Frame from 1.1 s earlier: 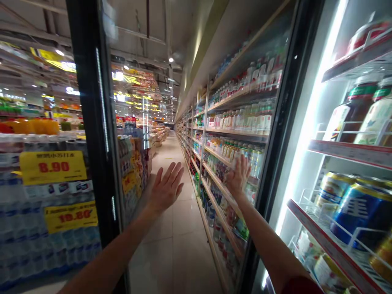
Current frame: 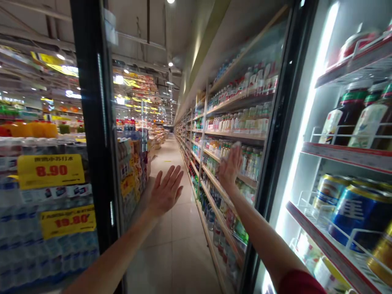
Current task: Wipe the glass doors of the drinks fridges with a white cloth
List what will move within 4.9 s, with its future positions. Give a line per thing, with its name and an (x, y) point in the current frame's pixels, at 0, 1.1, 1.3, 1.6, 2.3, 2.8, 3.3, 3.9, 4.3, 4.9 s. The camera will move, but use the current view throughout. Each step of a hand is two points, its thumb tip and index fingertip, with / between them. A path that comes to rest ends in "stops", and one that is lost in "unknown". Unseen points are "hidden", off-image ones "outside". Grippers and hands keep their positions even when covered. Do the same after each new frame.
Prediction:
white cloth: (233, 155) (225, 153) (246, 150) (254, 154) (212, 155) (222, 149) (257, 136) (247, 105) (222, 80) (180, 85)
black-framed glass fridge door: (190, 158) (191, 158) (192, 159) (191, 159) (191, 160) (193, 161) (192, 158) (189, 159) (184, 161) (178, 158)
left hand: (181, 185)/(184, 171) (181, 186)/(185, 172) (181, 186)/(185, 171) (180, 186)/(185, 171) (180, 186)/(184, 172) (179, 186)/(184, 172) (155, 142)/(142, 117) (152, 134)/(139, 106) (123, 128)/(106, 94) (93, 116)/(68, 70)
right hand: (225, 161)/(233, 148) (219, 164)/(218, 149) (240, 151)/(249, 140) (246, 153)/(253, 141) (213, 159)/(211, 145) (216, 154)/(216, 139) (247, 136)/(255, 124) (239, 102)/(248, 89) (205, 83)/(211, 63) (168, 92)/(166, 66)

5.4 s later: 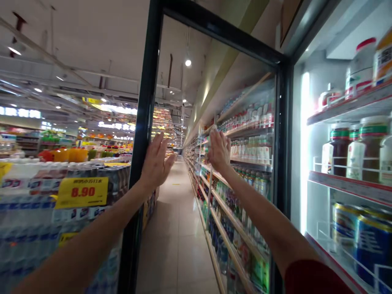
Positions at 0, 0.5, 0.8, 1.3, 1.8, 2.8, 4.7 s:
white cloth: (215, 140) (225, 155) (193, 234) (235, 211) (235, 206) (262, 213) (206, 279)
black-framed glass fridge door: (207, 188) (206, 189) (205, 184) (196, 183) (204, 176) (215, 178) hidden
left hand: (174, 159)/(171, 140) (178, 172)/(180, 156) (176, 215)/(183, 200) (176, 220)/(180, 205) (178, 209)/(179, 195) (185, 202)/(179, 189) unknown
right hand: (208, 151)/(207, 136) (217, 162)/(221, 148) (191, 247)/(185, 234) (226, 217)/(232, 203) (229, 209)/(232, 196) (255, 216)/(259, 205) (209, 286)/(207, 274)

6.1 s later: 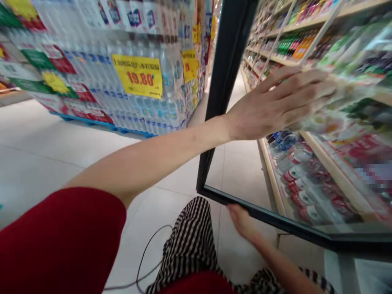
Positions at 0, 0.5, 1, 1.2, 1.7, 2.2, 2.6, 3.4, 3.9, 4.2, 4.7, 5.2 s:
white cloth: (328, 102) (290, 126) hidden hidden hidden outside hidden outside outside outside outside outside
black-framed glass fridge door: (300, 82) outside hidden hidden hidden hidden hidden hidden hidden hidden hidden hidden
left hand: (282, 118)/(279, 107) (273, 123)/(290, 118) unknown

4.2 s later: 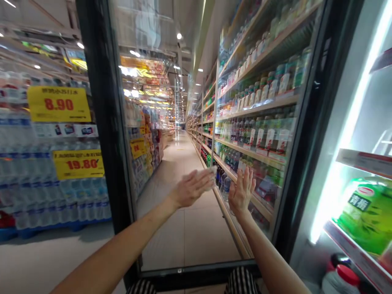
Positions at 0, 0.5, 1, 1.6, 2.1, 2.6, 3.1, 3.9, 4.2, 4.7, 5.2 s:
white cloth: (208, 177) (183, 162) (147, 147) (206, 170) (273, 177) (264, 189) (246, 199) (198, 175) (147, 190) (156, 163) (188, 185)
black-framed glass fridge door: (211, 100) (208, 104) (208, 99) (203, 100) (199, 104) (198, 105) (198, 110) (207, 113) (206, 111) (204, 110) (204, 100)
left hand: (198, 177)/(209, 171) (191, 175)/(195, 162) (173, 173)/(171, 158) (202, 184)/(209, 170) (186, 204)/(184, 190) (187, 202)/(183, 188) (187, 205)/(183, 190) (154, 215)/(148, 199) (140, 222)/(134, 206) (139, 212)/(130, 196) (167, 184)/(163, 168)
right hand: (232, 182)/(239, 169) (233, 184)/(239, 170) (232, 187)/(237, 174) (210, 193)/(211, 176) (253, 175)/(259, 164) (248, 193)/(254, 182) (237, 207)/(242, 194) (192, 196)/(188, 185) (146, 212)/(138, 202) (153, 187)/(144, 177) (190, 183)/(182, 175)

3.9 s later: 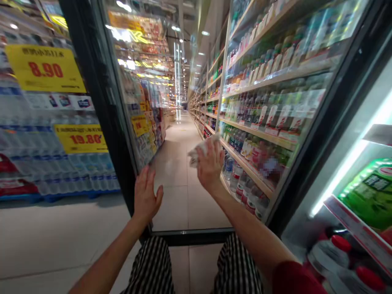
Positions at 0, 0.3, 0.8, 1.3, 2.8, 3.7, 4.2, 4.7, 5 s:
white cloth: (204, 153) (152, 164) (160, 138) (194, 161) (266, 138) (217, 130) (209, 108) (155, 70) (162, 97)
black-framed glass fridge door: (217, 82) (216, 78) (215, 74) (216, 61) (213, 51) (215, 37) (222, 46) (221, 35) (227, 32)
left hand: (160, 189)/(154, 173) (148, 194)/(141, 178) (146, 185)/(136, 169) (172, 160)/(168, 143) (199, 142)/(200, 124) (195, 140)/(195, 121) (162, 127)/(154, 105) (134, 122)/(120, 96) (141, 122)/(129, 96)
right hand: (198, 172)/(194, 161) (152, 185)/(144, 176) (158, 162)/(149, 152) (196, 160)/(188, 151) (261, 146)/(266, 132) (231, 129)/(225, 114) (203, 119)/(196, 102) (151, 102)/(140, 81) (163, 113)/(152, 97)

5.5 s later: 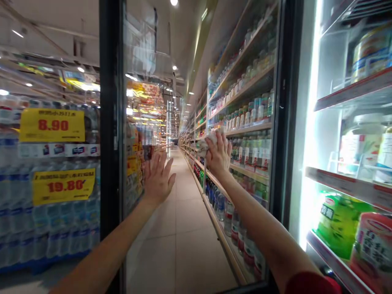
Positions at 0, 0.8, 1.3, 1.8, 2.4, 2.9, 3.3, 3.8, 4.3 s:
white cloth: (212, 143) (245, 168) (223, 186) (241, 189) (226, 193) (224, 206) (233, 210) (245, 208) (237, 199)
black-framed glass fridge door: (199, 118) (196, 125) (196, 126) (197, 134) (196, 130) (195, 133) (194, 134) (196, 136) (194, 138)
left hand: (173, 175)/(172, 160) (182, 182)/(182, 166) (190, 193)/(192, 179) (192, 197)/(194, 183) (192, 197)/(194, 183) (190, 204)/(193, 189) (187, 218)/(191, 203) (185, 227)/(189, 212) (191, 231)/(195, 215)
right hand: (207, 160)/(203, 149) (235, 175)/(237, 163) (229, 189)/(227, 178) (235, 196)/(233, 185) (230, 200)/(229, 188) (227, 213)/(224, 202) (234, 219)/(230, 207) (236, 219)/(235, 205) (228, 209)/(228, 195)

